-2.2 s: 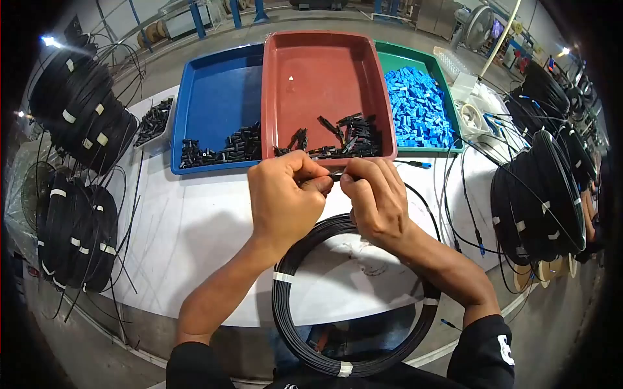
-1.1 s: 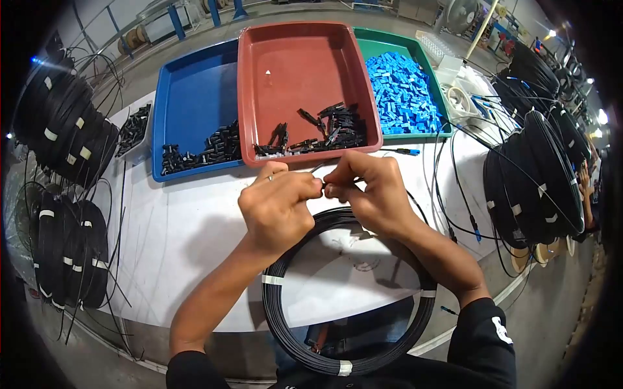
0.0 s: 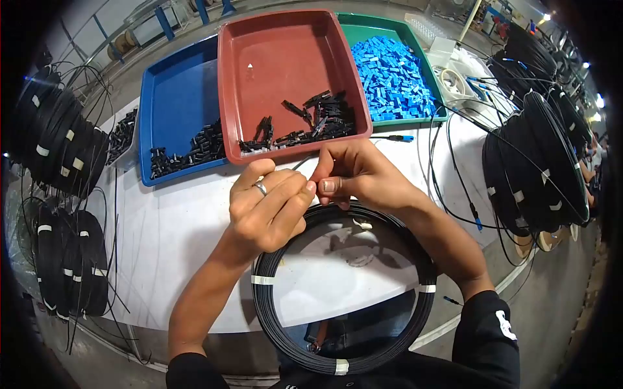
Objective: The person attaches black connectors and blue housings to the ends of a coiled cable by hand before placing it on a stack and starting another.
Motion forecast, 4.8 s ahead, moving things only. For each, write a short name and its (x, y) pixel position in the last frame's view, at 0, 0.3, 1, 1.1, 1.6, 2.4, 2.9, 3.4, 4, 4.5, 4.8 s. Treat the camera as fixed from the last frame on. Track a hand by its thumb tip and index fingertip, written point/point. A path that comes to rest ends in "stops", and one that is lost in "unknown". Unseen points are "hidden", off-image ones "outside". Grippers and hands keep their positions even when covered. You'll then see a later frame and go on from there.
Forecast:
coiled black cable: (344, 288) (341, 289) (346, 286) (346, 288) (335, 294) (342, 288) (361, 284) (349, 291) stops
black connector body: (315, 189) (301, 163) (314, 182) (316, 180) (311, 195) (301, 173) (359, 94) (314, 151) (332, 142) (341, 148) (335, 152)
left hand: (292, 183)/(304, 184) (287, 160)/(280, 156) (290, 184)/(299, 181) (294, 175)/(305, 180) (303, 202)/(299, 193) (234, 141)/(241, 131) (245, 150)/(254, 148) (260, 125)/(259, 127) (306, 142)/(315, 128) (314, 147)/(317, 132) (313, 149)/(320, 141)
right hand: (320, 194)/(321, 185) (317, 173)/(312, 152) (336, 194)/(330, 187) (324, 184)/(328, 179) (330, 207)/(336, 205) (318, 179)/(310, 167) (372, 109)/(370, 90) (331, 160)/(320, 147) (345, 153)/(342, 139) (351, 154)/(352, 140) (354, 166)/(339, 150)

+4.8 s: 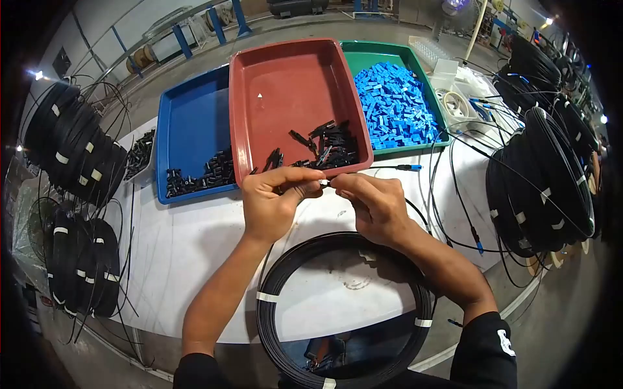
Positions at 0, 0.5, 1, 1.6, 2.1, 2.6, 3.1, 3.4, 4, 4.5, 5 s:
black connector body: (331, 183) (334, 180) (332, 180) (331, 191) (310, 202) (310, 202) (310, 200) (326, 185) (335, 178) (320, 187) (318, 192)
small white connector cap: (323, 182) (326, 178) (323, 180) (320, 190) hidden hidden hidden hidden (325, 175) (313, 187) (310, 192)
blue connector housing: hidden hidden hidden hidden hidden hidden (375, 85) (290, 118) (273, 187) (291, 198) (293, 194)
left hand: (311, 180)/(317, 173) (309, 180)/(316, 172) (308, 180)/(316, 172) (294, 188)/(326, 146) (361, 128)/(371, 111) (377, 123)/(373, 110) (379, 96)/(381, 88) (287, 118)/(287, 100) (271, 191)/(266, 185) (295, 208)/(286, 195) (293, 200)/(289, 184)
right hand: (350, 195)/(333, 181) (358, 189)/(342, 179) (359, 195)/(339, 180) (343, 194)/(344, 180) (335, 211)/(323, 193) (329, 211)/(319, 190) (333, 213)/(321, 191) (332, 188)/(336, 180) (343, 182)/(350, 172) (342, 194)/(326, 187) (347, 201)/(322, 194)

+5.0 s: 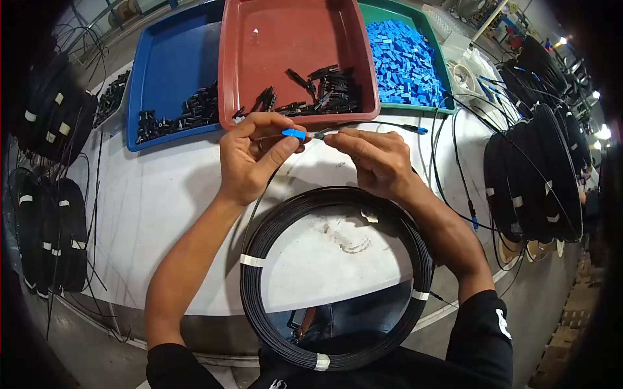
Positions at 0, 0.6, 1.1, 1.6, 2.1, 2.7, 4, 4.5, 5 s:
coiled black cable: (336, 278) (337, 281) (338, 281) (339, 280) (339, 282) (340, 282) (340, 286) (353, 329) hidden
black connector body: (322, 136) (325, 137) (326, 150) (326, 160) (324, 193) (324, 195) (318, 143) hidden hidden
blue connector housing: (294, 134) (289, 133) (310, 151) (309, 163) (312, 199) (313, 200) (304, 140) hidden hidden
left hand: (294, 142)/(290, 123) (291, 141)/(286, 123) (304, 158)/(304, 146) (310, 166)/(298, 156) (297, 216)/(286, 200) (306, 226)/(289, 202) (284, 257)/(256, 189) (243, 357)/(199, 285) unknown
right hand: (354, 151)/(330, 138) (353, 153)/(331, 137) (340, 154)/(350, 139) (345, 160)/(345, 150) (341, 194)/(339, 181) (338, 203)/(344, 192) (395, 302)/(452, 258) (454, 331)/(498, 286) unknown

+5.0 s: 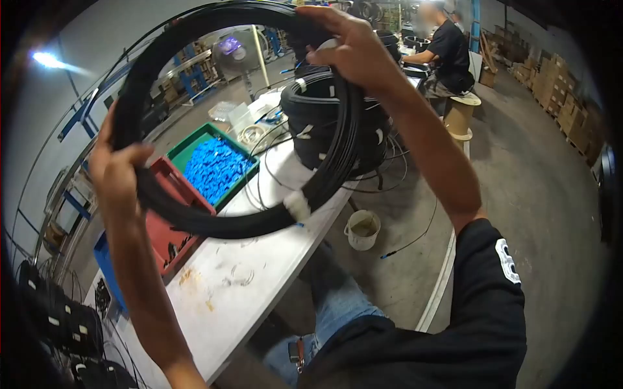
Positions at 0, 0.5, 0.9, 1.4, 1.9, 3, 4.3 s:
coiled black cable: (237, 120) (341, 80) (339, 87) (325, 83) stops
left hand: (142, 149)/(126, 101) (290, 77)/(289, 60) (293, 84)/(294, 83) (231, 108)/(232, 105) (132, 357)/(129, 359) unknown
right hand: (312, 60)/(297, 17) (377, 70)/(373, 56) (373, 78)/(370, 70) (431, 46)/(423, 42) (143, 261)/(142, 246) unknown

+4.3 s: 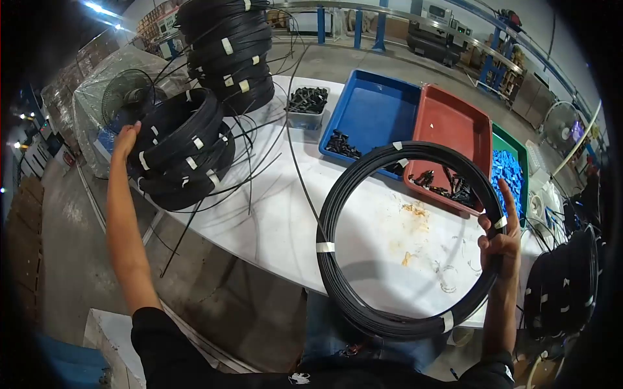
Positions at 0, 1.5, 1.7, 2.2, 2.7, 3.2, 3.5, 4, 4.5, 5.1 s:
coiled black cable: (411, 240) (405, 288) (399, 293) (414, 289) (437, 273) (446, 277) (454, 284) (455, 271) (459, 265) (459, 266)
short black connector boot: hidden hidden hidden hidden hidden hidden (379, 142) (445, 177) (457, 192) (458, 199)
left hand: (145, 124)/(147, 130) (416, 244)/(418, 215) (383, 156)/(379, 154) (370, 154)/(372, 149) (382, 152)/(384, 148) (383, 154)/(386, 146) (381, 147)/(386, 141) (441, 181)/(445, 174) (449, 191)/(456, 188) (449, 196)/(455, 195)
right hand: (492, 247)/(500, 181) (516, 197)/(522, 194) (510, 196)/(515, 196) (515, 160)/(518, 155) (452, 202)/(452, 193) (446, 195)/(447, 189) (456, 197)/(457, 192) (467, 195)/(469, 191) (468, 201)/(467, 205) (470, 203)/(470, 209)

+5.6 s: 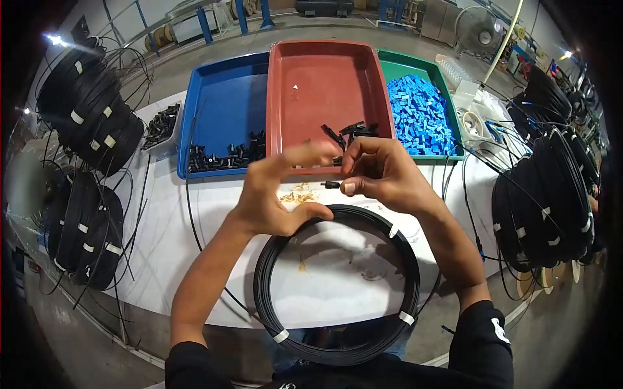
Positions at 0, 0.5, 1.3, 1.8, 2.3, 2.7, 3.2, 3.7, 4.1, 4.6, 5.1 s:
coiled black cable: (337, 284) (338, 284) (341, 283) (344, 283) (345, 283) (336, 279) (332, 273) stops
black connector body: hidden (309, 149) (309, 149) (315, 152) (312, 157) (308, 181) (313, 187) (317, 193) (318, 194) (323, 192) (324, 200)
left hand: (334, 207)/(327, 149) (321, 185)/(313, 159) (297, 146)/(296, 136) (302, 155)/(308, 139) (303, 164)/(311, 146) (305, 192)/(303, 176) (311, 195)/(308, 182) (311, 199)/(313, 187) (314, 201)/(315, 187) (315, 200)/(320, 187) (321, 206)/(322, 193)
right hand: (337, 190)/(347, 172) (331, 197)/(331, 185) (339, 182)/(338, 178) (336, 189)/(332, 184) (337, 191)/(334, 187) (340, 179)/(339, 177) (341, 191)/(339, 189) (342, 193)/(342, 188) (345, 196)/(341, 190) (348, 199)/(340, 189) (338, 206)/(333, 196)

